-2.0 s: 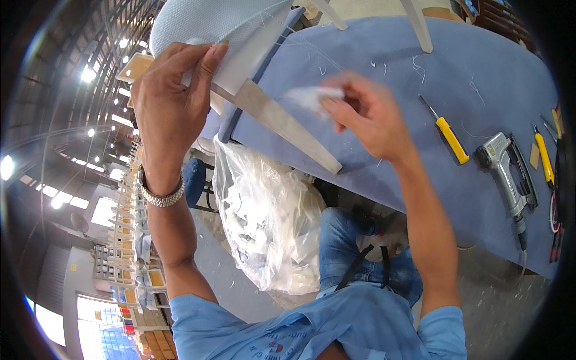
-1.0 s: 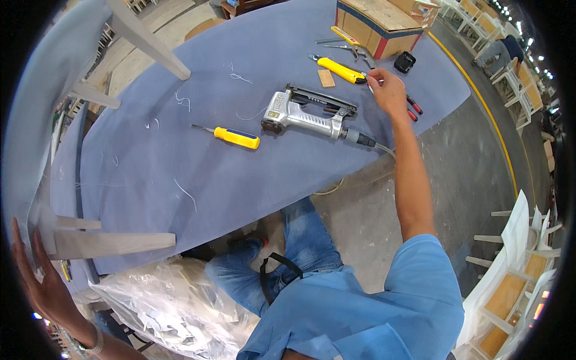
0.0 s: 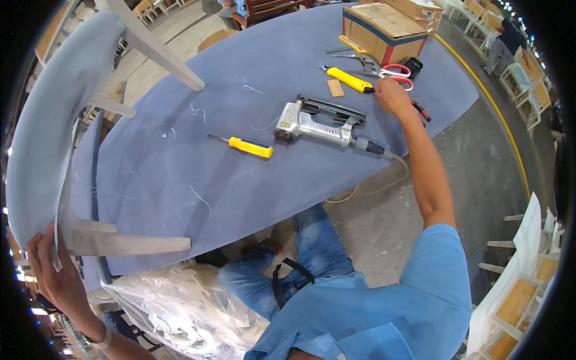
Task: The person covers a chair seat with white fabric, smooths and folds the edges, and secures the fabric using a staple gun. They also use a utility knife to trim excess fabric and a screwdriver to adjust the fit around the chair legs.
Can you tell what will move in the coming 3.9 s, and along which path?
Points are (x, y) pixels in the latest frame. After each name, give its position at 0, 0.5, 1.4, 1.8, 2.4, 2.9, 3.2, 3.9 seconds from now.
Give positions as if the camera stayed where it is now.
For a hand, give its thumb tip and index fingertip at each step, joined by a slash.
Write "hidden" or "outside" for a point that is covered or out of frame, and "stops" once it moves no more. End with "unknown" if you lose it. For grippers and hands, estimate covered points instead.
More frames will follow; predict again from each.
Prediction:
thin black metal tucking rod: hidden (311, 97) (102, 197) (93, 209) (95, 211) (99, 200) hidden hidden
white woven seat fabric: (52, 121) (36, 164) (33, 161) (34, 167) (36, 168) (24, 180) (23, 186) (21, 193)
left hand: (56, 244)/(51, 226) (62, 241)/(51, 222) (82, 240)/(66, 228) (70, 238)/(62, 232) (75, 236)/(67, 234) (91, 225)/(75, 223) (96, 225)/(80, 223) (96, 224)/(77, 223)
right hand: (382, 96)/(382, 90) (317, 132)/(310, 119) (114, 195)/(113, 190) (107, 204)/(103, 202) (108, 206)/(104, 203) (98, 205)/(95, 203) (96, 201)/(92, 201) (87, 204)/(83, 206)

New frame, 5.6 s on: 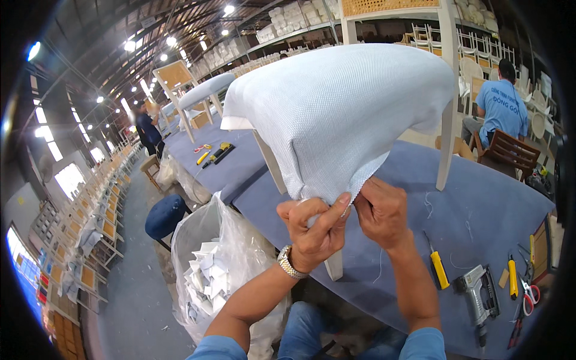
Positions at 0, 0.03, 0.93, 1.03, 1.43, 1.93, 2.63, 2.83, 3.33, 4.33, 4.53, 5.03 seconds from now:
thin black metal tucking rod: hidden hidden (402, 299) (400, 302) (382, 291) (388, 298) (417, 263) (424, 261) (397, 244) (404, 225) (399, 216) (362, 201)
white woven seat fabric: (340, 106) (338, 104) (331, 126) (331, 126) (331, 126) (331, 126) (331, 126) (331, 126) (322, 124) (310, 114) (319, 111) (346, 112)
wad of white fiber padding: (312, 220) (312, 219) (355, 264) (353, 267) (347, 281) (350, 277) (276, 242) (304, 194) (281, 176) hidden hidden hidden
small tuft of white padding: hidden hidden hidden hidden hidden hidden (395, 239) (388, 243) (351, 201) hidden hidden (344, 207)
left hand: (345, 209)/(348, 197) (344, 208)/(348, 196) (344, 276)/(352, 254) (345, 276)/(352, 265) (341, 279)/(350, 287) (354, 282)/(357, 285) (288, 251)/(306, 232) (320, 207)/(339, 183) (321, 168)/(312, 161) (329, 198)/(336, 188) (329, 197)/(334, 185) (324, 179)/(321, 173)
right hand: (353, 191)/(356, 192) (353, 191)/(355, 191) (368, 270)/(367, 263) (368, 274)/(367, 262) (356, 287)/(361, 269) (365, 274)/(367, 273) (403, 230)/(398, 231) (394, 233)/(395, 223) (349, 197)/(353, 178) (403, 241)/(403, 246) (400, 236)/(400, 235) (381, 222)/(382, 219)

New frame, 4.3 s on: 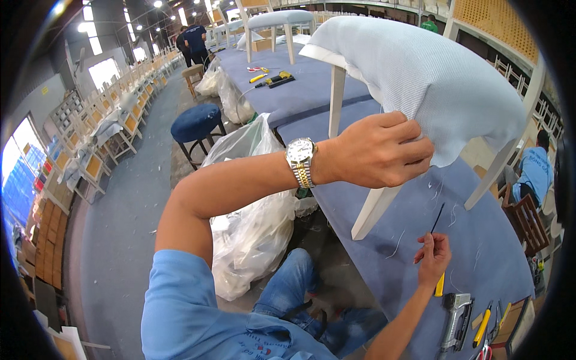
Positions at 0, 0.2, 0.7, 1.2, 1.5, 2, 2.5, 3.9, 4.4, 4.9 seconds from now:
thin black metal tucking rod: (436, 221) (442, 210) (425, 177) (423, 173) (421, 186) (423, 179) (426, 180) hidden hidden hidden
white woven seat fabric: (419, 81) (428, 83) (438, 90) (437, 89) (435, 88) (435, 91) (432, 85) (429, 87) stops
wad of white fiber padding: hidden hidden hidden hidden hidden (392, 150) (386, 167) stops
left hand: (413, 159)/(425, 153) (416, 157)/(427, 149) (426, 139)/(422, 133) (418, 149)/(414, 142) (421, 143)/(415, 138) (414, 164)/(422, 152) (407, 175)/(419, 163) stops
right hand: (430, 235)/(427, 239) (435, 228)/(435, 227) (434, 205)/(434, 203) (431, 189)/(431, 185) (427, 210)/(428, 206) (428, 194)/(429, 191) (425, 182)/(426, 175) (420, 170)/(427, 170) (421, 172)/(428, 174) (417, 168)/(421, 172)

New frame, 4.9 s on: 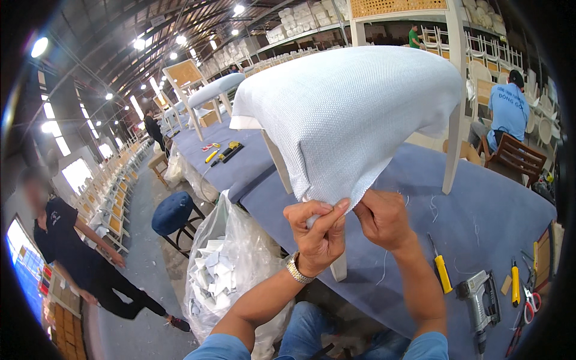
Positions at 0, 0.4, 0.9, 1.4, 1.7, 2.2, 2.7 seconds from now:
thin black metal tucking rod: hidden hidden (363, 208) (410, 260) (409, 258) (407, 263) (407, 263)
white woven seat fabric: (346, 108) (344, 106) (349, 106) (363, 105) (356, 103) stops
wad of white fiber padding: (312, 220) (314, 217) (313, 220) (327, 244) (334, 256) (353, 320) (441, 329)
left hand: (343, 213)/(346, 203) (343, 211)/(345, 200) (339, 213)/(342, 202) (380, 209)/(383, 198) (343, 249)/(346, 229) (353, 319)/(359, 310) (380, 293)/(383, 267)
right hand: (351, 202)/(357, 204) (350, 196)/(357, 200) (366, 215)/(365, 209) (412, 273)/(415, 266) (413, 271)/(414, 267) (386, 306)/(389, 295) (437, 336)/(442, 328)

